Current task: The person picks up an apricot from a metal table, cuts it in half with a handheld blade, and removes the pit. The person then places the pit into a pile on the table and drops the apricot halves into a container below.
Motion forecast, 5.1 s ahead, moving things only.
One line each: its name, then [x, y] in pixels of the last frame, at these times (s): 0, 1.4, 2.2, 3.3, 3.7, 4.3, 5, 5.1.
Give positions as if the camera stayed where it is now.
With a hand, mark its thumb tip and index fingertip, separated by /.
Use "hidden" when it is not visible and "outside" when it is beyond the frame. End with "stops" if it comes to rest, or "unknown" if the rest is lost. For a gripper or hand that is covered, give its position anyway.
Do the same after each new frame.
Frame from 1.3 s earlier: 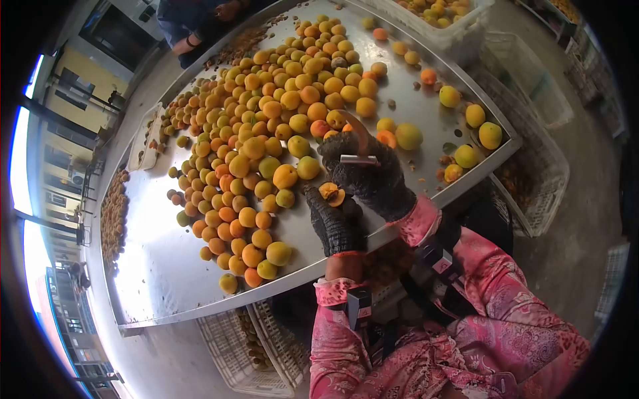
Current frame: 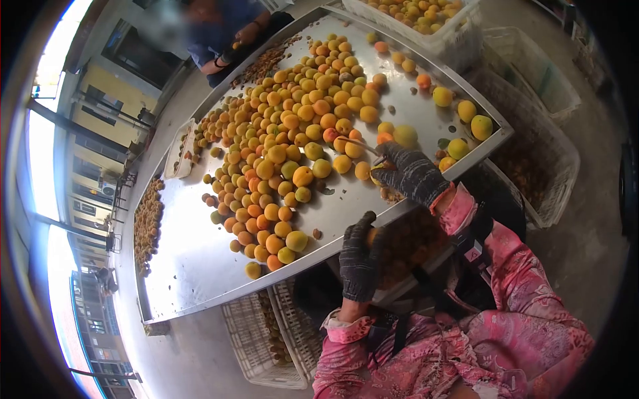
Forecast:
curved pitting knife: [371, 154] [337, 197] [341, 199] [342, 191] [343, 191] [343, 193] [349, 189] [350, 190]
yellow-orange apricot: hidden [322, 203] [325, 199] [334, 195] [337, 199] [339, 199] [359, 209] [359, 209]
left hand: [379, 232]/[370, 217] [335, 203]/[324, 193] [337, 219]/[330, 197] [342, 198]/[337, 191] [347, 198]/[347, 192] [344, 198]/[352, 199] [366, 226]/[361, 209] [376, 233]/[368, 210]
right hand: [376, 173]/[380, 152] [356, 224]/[351, 209] [363, 227]/[351, 211] [362, 218]/[354, 204] [368, 224]/[353, 207] [361, 219]/[355, 199] [358, 227]/[349, 194] [360, 228]/[350, 196]

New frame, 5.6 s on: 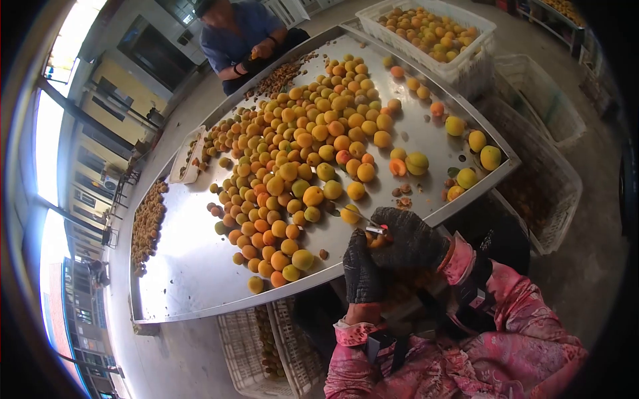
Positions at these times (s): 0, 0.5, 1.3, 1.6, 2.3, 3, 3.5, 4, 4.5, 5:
curved pitting knife: [369, 223] [406, 196] [398, 204] [398, 196] [433, 151] [427, 146] [384, 175] [357, 199] [367, 193] [373, 192]
yellow-orange apricot: [376, 238] [353, 249] [379, 236] [373, 224] [363, 216] [368, 219] [363, 214] [359, 210] [358, 211] hidden
left hand: [362, 234]/[367, 229] [341, 245]/[361, 235] [368, 268]/[348, 246] [377, 235]/[365, 217] [367, 213]/[367, 200] [379, 214]/[369, 206] [393, 215]/[380, 202] [376, 222]/[358, 205] [367, 222]/[357, 201] [373, 222]/[367, 207]
right hand: [373, 259]/[369, 220] [393, 231]/[385, 219] [387, 243]/[376, 223] [384, 224]/[378, 217] [407, 166]/[399, 160] [397, 149]/[395, 145] [360, 193]/[358, 179] [366, 214]/[363, 194] [370, 214]/[371, 189] [374, 219]/[376, 205]

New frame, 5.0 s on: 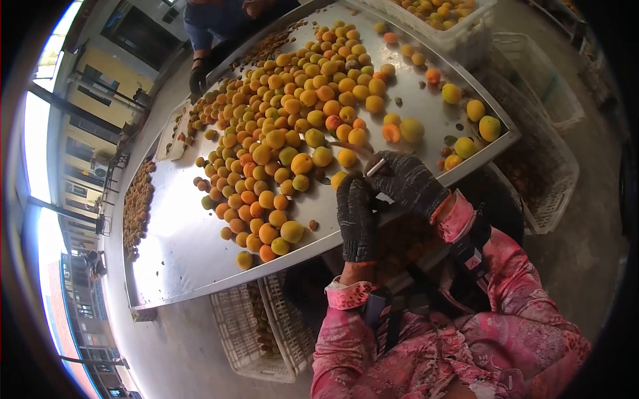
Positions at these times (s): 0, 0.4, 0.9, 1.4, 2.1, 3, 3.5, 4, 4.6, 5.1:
curved pitting knife: [365, 158] [379, 155] [370, 153] [366, 160] [360, 160] [355, 173] [351, 184] [352, 188] [354, 178] [356, 174]
large yellow-orange apricot: [269, 233] [269, 233] [275, 218] [283, 198] [346, 176] [334, 188] [342, 192] [341, 197] [342, 184] [349, 182]
left hand: [366, 190]/[360, 174] [372, 249]/[360, 229] [288, 210]/[267, 205] [267, 198]/[271, 187] [356, 189]/[347, 173] [338, 197]/[320, 176] [341, 203]/[330, 180] [339, 208]/[330, 184] [336, 194]/[339, 179] [349, 189]/[359, 175]
right hand: [367, 187]/[370, 172] [391, 178]/[392, 161] [386, 170]/[384, 159] [383, 182]/[379, 169] [373, 195]/[368, 175] [374, 210]/[364, 193] [374, 217]/[364, 200] [375, 223]/[362, 210] [369, 224]/[354, 198] [378, 220]/[362, 197]

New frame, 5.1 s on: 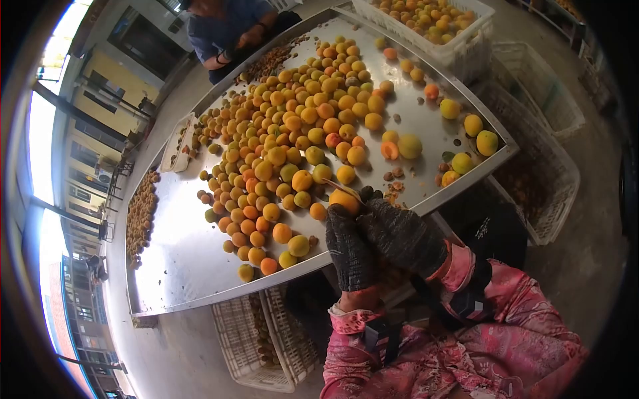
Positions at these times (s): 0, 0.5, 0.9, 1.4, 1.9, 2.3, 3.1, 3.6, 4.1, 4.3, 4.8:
curved pitting knife: [351, 194] [349, 205] [351, 206] [351, 207] [335, 205] [373, 184] [365, 204] [367, 199] [379, 205] [386, 189] [387, 192]
large yellow-orange apricot: [344, 201] [340, 203] [345, 202] [346, 205] [344, 208] [330, 226] [380, 225] [380, 230] [369, 231] [367, 232] [366, 224]
left hand: [343, 208]/[354, 194] [330, 208]/[352, 197] [332, 210]/[347, 203] [345, 207]/[350, 204] [342, 213]/[351, 212] [314, 221]/[337, 219] [361, 224]/[376, 216] [370, 228]/[379, 214] [346, 222]/[368, 215] [339, 231]/[362, 223] [348, 252]/[353, 234]
right hand: [373, 238]/[357, 215] [371, 241]/[360, 220] [369, 239]/[364, 219] [369, 240]/[354, 227] [362, 240]/[351, 225] [377, 224]/[375, 205] [375, 249]/[370, 202] [378, 251]/[373, 216] [372, 249]/[373, 215] [381, 238]/[371, 208] [379, 234]/[369, 209]

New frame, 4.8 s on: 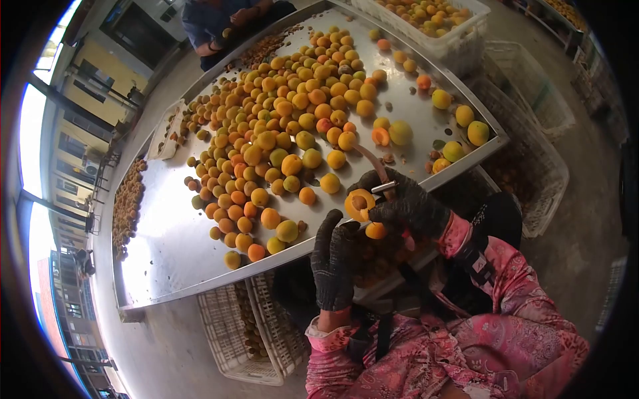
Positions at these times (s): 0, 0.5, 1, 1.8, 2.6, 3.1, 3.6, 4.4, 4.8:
curved pitting knife: [380, 173] [403, 143] [434, 104] [351, 197] [353, 177] [354, 177] [365, 155] [373, 155] [361, 154]
large yellow-orange apricot: [359, 204] [349, 196] [357, 191] hidden hidden [352, 192] [349, 187] [371, 228] hidden
left hand: [340, 233]/[345, 215] [338, 193]/[350, 184] [338, 181]/[352, 176] [366, 188]/[356, 178] [363, 197]/[352, 177] [365, 195]/[342, 176] [362, 189]/[349, 179] [361, 221]/[371, 211] [314, 218]/[304, 204]
right hand: [373, 215]/[362, 190] [381, 166]/[374, 154] [399, 112]/[389, 108] [333, 204]/[319, 180] [354, 189]/[349, 168] [355, 199]/[348, 173] [367, 176]/[365, 163] [373, 177]/[376, 161] [374, 173]/[372, 153]

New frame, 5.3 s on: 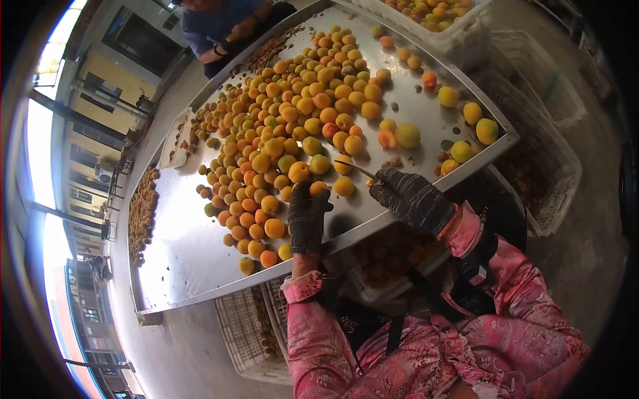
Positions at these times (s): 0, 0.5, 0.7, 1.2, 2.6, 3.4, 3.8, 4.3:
curved pitting knife: [364, 173] [344, 203] [345, 205] [341, 208] [347, 194] [351, 190] [352, 189] [354, 196]
small orange apricot: [318, 189] [334, 207] [332, 207] [328, 208] [339, 197] [350, 197] [343, 187] [339, 189]
left hand: [323, 190]/[318, 181] [334, 216]/[330, 198] [337, 215]/[333, 195] [326, 217]/[330, 198] [339, 203]/[345, 192] [351, 196]/[354, 190] [332, 189]/[358, 184] [346, 195]/[348, 196]
right hand: [379, 192]/[377, 182] [361, 234]/[360, 217] [361, 235]/[359, 218] [360, 237]/[350, 227] [363, 222]/[358, 209] [376, 226]/[364, 207] [365, 218]/[364, 196] [363, 214]/[358, 200]

